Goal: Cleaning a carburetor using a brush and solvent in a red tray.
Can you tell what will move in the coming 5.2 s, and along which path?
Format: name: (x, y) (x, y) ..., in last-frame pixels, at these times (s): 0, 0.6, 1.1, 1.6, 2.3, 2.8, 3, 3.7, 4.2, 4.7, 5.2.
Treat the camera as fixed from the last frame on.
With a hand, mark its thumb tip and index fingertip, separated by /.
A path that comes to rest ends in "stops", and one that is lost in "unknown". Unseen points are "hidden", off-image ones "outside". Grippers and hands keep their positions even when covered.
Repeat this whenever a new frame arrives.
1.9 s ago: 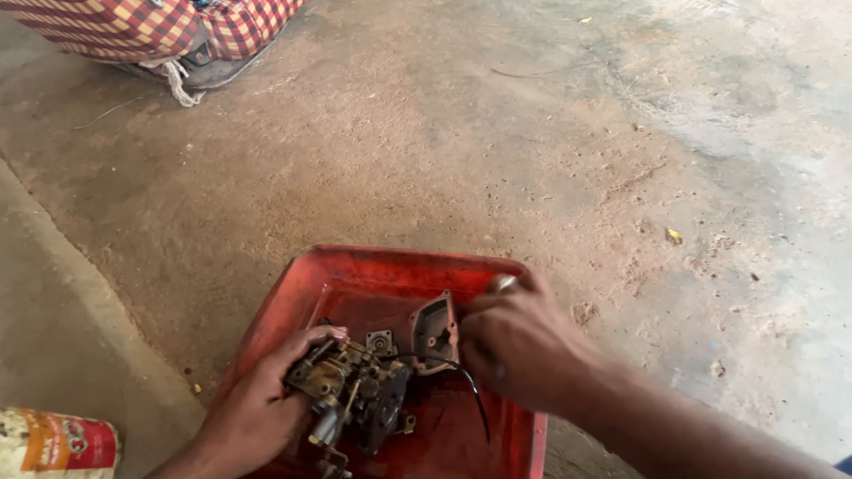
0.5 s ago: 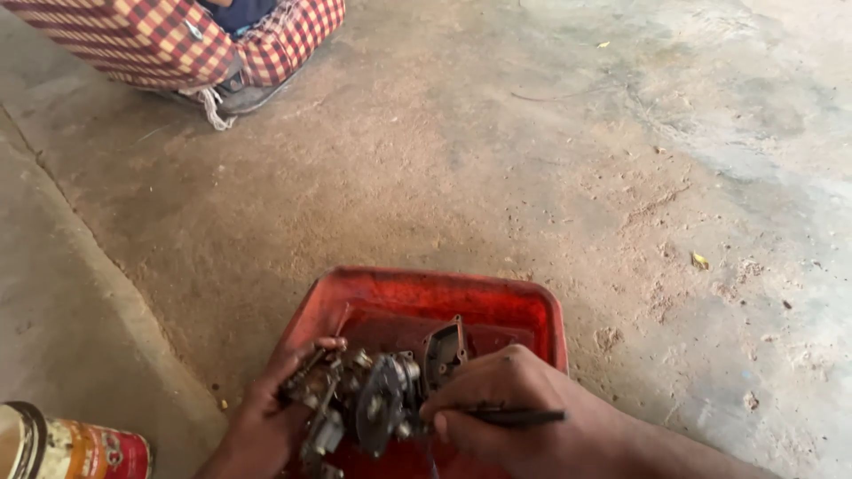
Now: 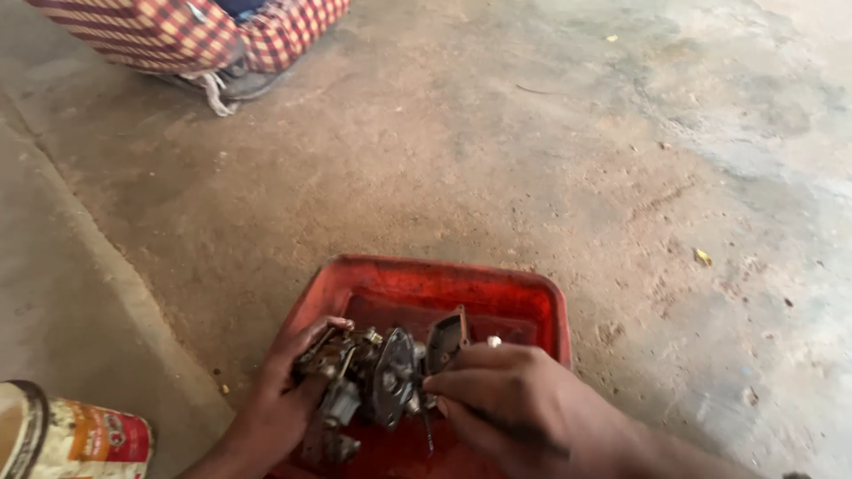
metal carburetor: (373, 381) (365, 385) (375, 376) (378, 379) (389, 388) (327, 367) (331, 371) (366, 394) (386, 407) (400, 400) (403, 418)
thin black-handled brush: (495, 420) (511, 378) (519, 367) (512, 366) (522, 353) (529, 351) (490, 361) (479, 376) (499, 343) (535, 351) (534, 412)
left hand: (331, 370)/(343, 328) (330, 374)/(342, 327) (340, 378)/(331, 335) (359, 436)/(341, 333) (376, 458)/(382, 355) (326, 417)/(312, 325) (328, 418)/(316, 329) (337, 428)/(341, 348) (363, 424)/(369, 370) (379, 434)/(366, 352) (401, 460)/(390, 360)
right hand: (445, 412)/(430, 394) (452, 392)/(439, 391) (485, 385)/(482, 402) (493, 368)/(491, 383) (489, 357)/(480, 367) (503, 366)/(496, 374) (467, 371)/(454, 368) (474, 385)/(461, 397) (486, 359)/(460, 358) (496, 373)/(470, 364) (474, 426)/(455, 416)

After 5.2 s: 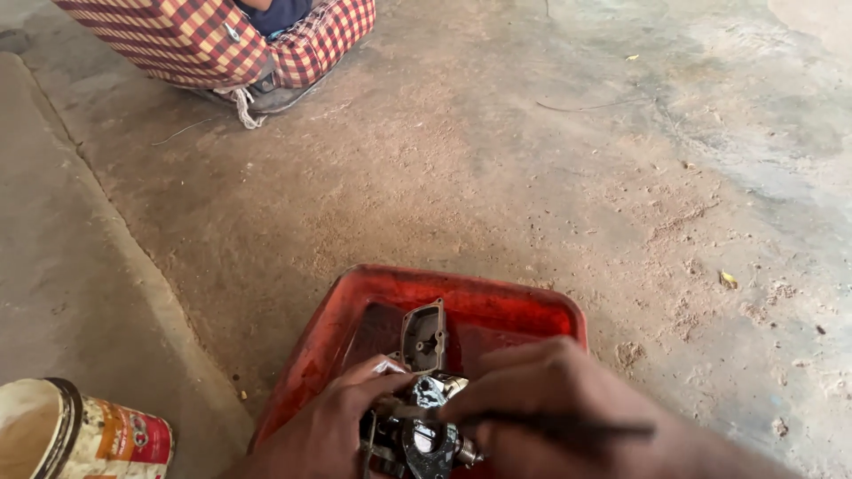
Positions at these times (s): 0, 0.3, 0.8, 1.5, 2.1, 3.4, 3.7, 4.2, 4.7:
metal carburetor: (421, 426) (425, 426) (419, 406) (409, 406) (412, 406) (420, 436) (426, 430) (428, 435) (440, 442)
thin black-handled brush: (552, 426) (557, 425) hidden hidden (482, 455) (480, 371) (494, 376) (486, 415) (533, 412)
left hand: (418, 467)/(409, 367) outside/(439, 373) outside/(425, 379) outside/(409, 373) (417, 472)/(408, 388) (402, 467)/(422, 396) (411, 458)/(431, 392) outside/(429, 394) outside/(426, 399)
right hand: (492, 436)/(473, 426) (494, 440)/(467, 431) (476, 460)/(454, 453) (446, 478)/(428, 464) (469, 451)/(463, 450) (467, 429)/(466, 418) (470, 409)/(470, 417) (450, 455)/(449, 438) (479, 455)/(464, 443)

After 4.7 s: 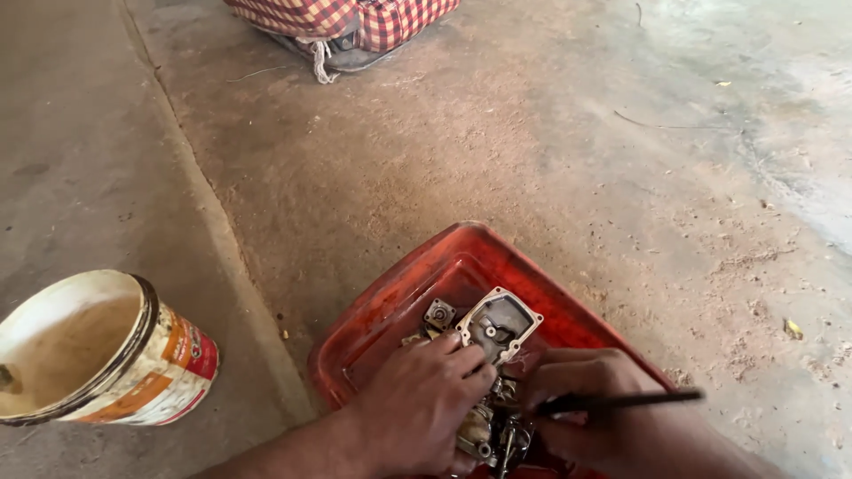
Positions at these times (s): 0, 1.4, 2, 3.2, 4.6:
metal carburetor: (490, 415) (456, 399) (477, 405) outside outside
thin black-handled brush: (599, 402) (625, 305) (584, 415) outside outside
left hand: (472, 450)/(480, 373) (427, 452)/(451, 357) (442, 445)/(477, 365) outside outside
right hand: (538, 432)/(523, 419) (568, 353)/(573, 352) (561, 442)/(570, 449) outside outside

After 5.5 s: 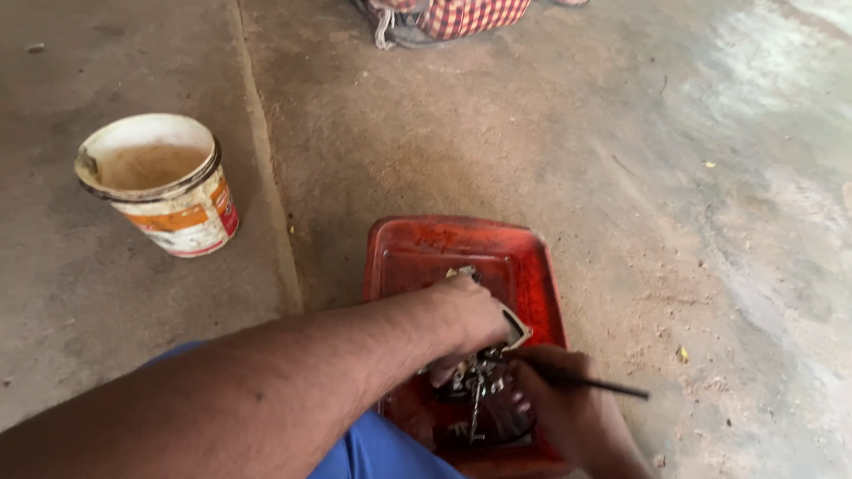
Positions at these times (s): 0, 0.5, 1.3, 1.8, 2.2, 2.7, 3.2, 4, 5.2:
thin black-handled brush: (572, 378) (571, 381) (578, 375) (582, 414) (594, 422) (576, 428) (553, 433) (559, 438) (563, 449)
left hand: (428, 379)/(469, 347) (426, 376)/(469, 349) (421, 370)/(459, 351) (426, 379)/(463, 345) (442, 381)/(460, 339) (461, 385)/(456, 335) (455, 384)/(455, 338) (458, 385)/(464, 340) (459, 383)/(466, 334)
right hand: (516, 367)/(509, 363) (521, 369)/(507, 365) (528, 375)/(511, 379) (523, 392)/(517, 377) (532, 394)/(524, 388) (516, 396)/(513, 378) (518, 421)/(503, 377) (514, 414)/(501, 383) (509, 416)/(498, 385)

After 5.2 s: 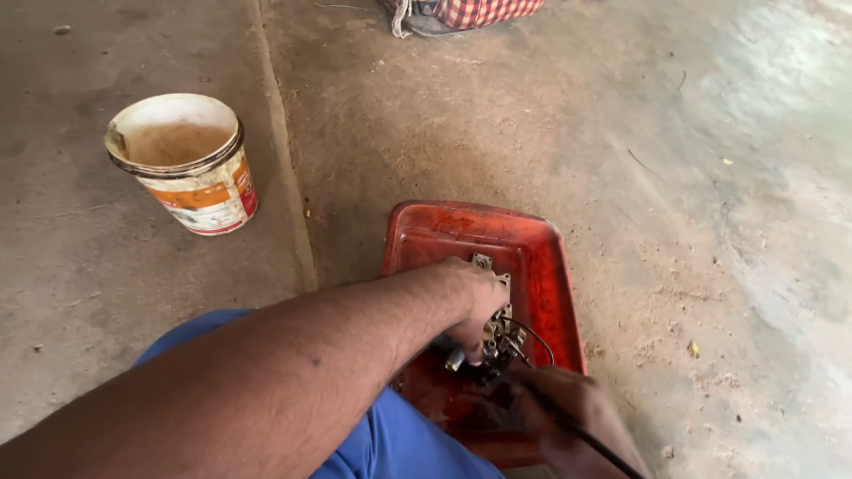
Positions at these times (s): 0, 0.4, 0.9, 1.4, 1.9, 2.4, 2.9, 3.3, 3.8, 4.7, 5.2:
thin black-handled brush: (578, 430) (579, 420) (573, 423) (623, 398) (610, 395) (592, 402) (607, 401) (541, 405) (609, 376) (604, 386) (607, 385)
right hand: (525, 397)/(513, 368) (525, 392)/(516, 366) (520, 401)/(512, 374) (561, 370)/(551, 359) (536, 360)/(527, 354) (531, 369)/(526, 348) (540, 370)/(529, 350) (536, 413)/(534, 407) (542, 355)/(533, 345) (529, 360)/(524, 348) (537, 367)/(528, 354)

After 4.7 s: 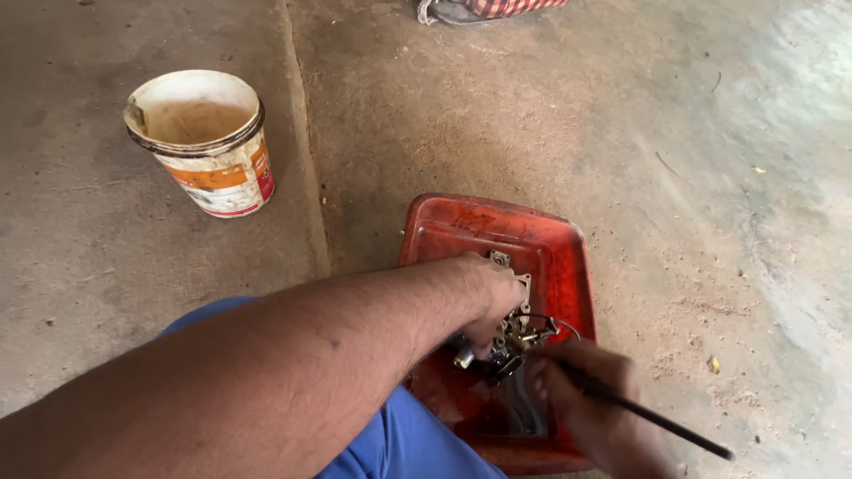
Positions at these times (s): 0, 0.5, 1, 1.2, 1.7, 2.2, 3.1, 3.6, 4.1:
metal carburetor: (507, 346) (505, 343) (507, 347) (507, 345) (509, 346) (511, 347) (510, 344) (514, 354) (516, 363)
thin black-handled brush: (619, 400) (622, 400) (628, 399) (627, 403) (627, 401) (545, 423) (615, 336) (616, 326) (607, 348)
left hand: (480, 358)/(490, 318) (478, 359)/(492, 318) (481, 361)/(493, 320) (480, 359)/(493, 320) (483, 362)/(494, 321) (481, 364)/(494, 319) (473, 365)/(521, 314) (474, 376)/(528, 330) (478, 378)/(520, 340)
right hand: (541, 368)/(536, 355) (549, 375)/(539, 361) (548, 370)/(544, 361) (547, 375)/(537, 363) (551, 384)/(546, 375) (530, 433)/(522, 422) (546, 354)/(534, 349) (547, 349)/(537, 348) (541, 345)/(530, 331)

